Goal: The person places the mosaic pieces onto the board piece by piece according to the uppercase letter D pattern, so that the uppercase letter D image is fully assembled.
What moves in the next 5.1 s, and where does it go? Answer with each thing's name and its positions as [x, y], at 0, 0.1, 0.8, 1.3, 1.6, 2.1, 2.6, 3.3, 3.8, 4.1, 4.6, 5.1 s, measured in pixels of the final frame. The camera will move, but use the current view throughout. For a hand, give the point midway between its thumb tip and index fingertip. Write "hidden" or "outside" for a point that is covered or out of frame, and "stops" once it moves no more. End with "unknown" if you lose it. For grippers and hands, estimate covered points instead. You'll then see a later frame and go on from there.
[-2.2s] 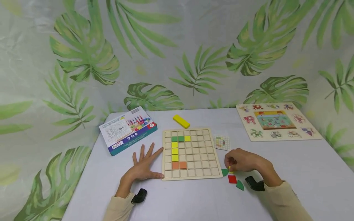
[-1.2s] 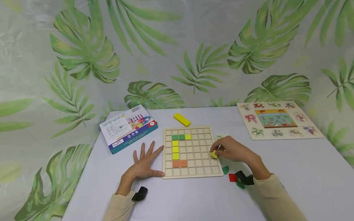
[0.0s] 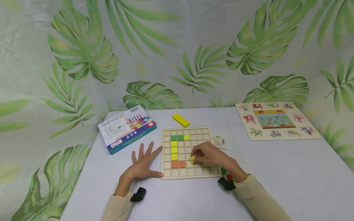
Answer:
green quarter-circle tile: [223, 171] [223, 171] hidden hidden hidden hidden hidden [224, 170] [224, 168] [223, 165] [215, 155] [204, 152]
right hand: [194, 160] [193, 160] [192, 163] [191, 163] [192, 162] [194, 163] [210, 164] [224, 170] [224, 170] [224, 166] [214, 157] [203, 154]

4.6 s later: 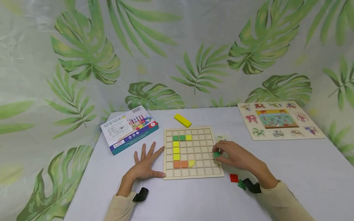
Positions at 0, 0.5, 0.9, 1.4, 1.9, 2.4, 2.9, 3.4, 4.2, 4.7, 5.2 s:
green quarter-circle tile: [217, 155] [206, 152] [200, 153] [199, 156] stops
right hand: [216, 157] [205, 154] [199, 154] [198, 158] [198, 157] [198, 157] [199, 156] [200, 156] [219, 165] [231, 175] [236, 178]

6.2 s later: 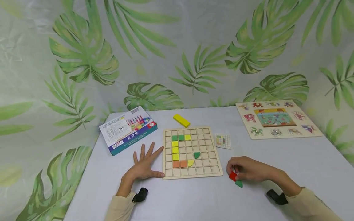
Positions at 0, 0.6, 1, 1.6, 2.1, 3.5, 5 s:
red square tile: [233, 176] [224, 170] [209, 157] [198, 146] [196, 148] stops
right hand: [234, 176] [225, 166] [212, 154] [202, 143] [200, 145] [210, 157] [234, 178]

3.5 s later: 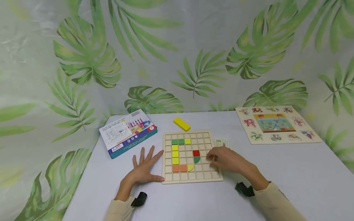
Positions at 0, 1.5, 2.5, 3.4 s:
green quarter-circle tile: hidden [237, 182] [207, 150] [196, 148]
right hand: [210, 161] [234, 183] [208, 148] [195, 143]

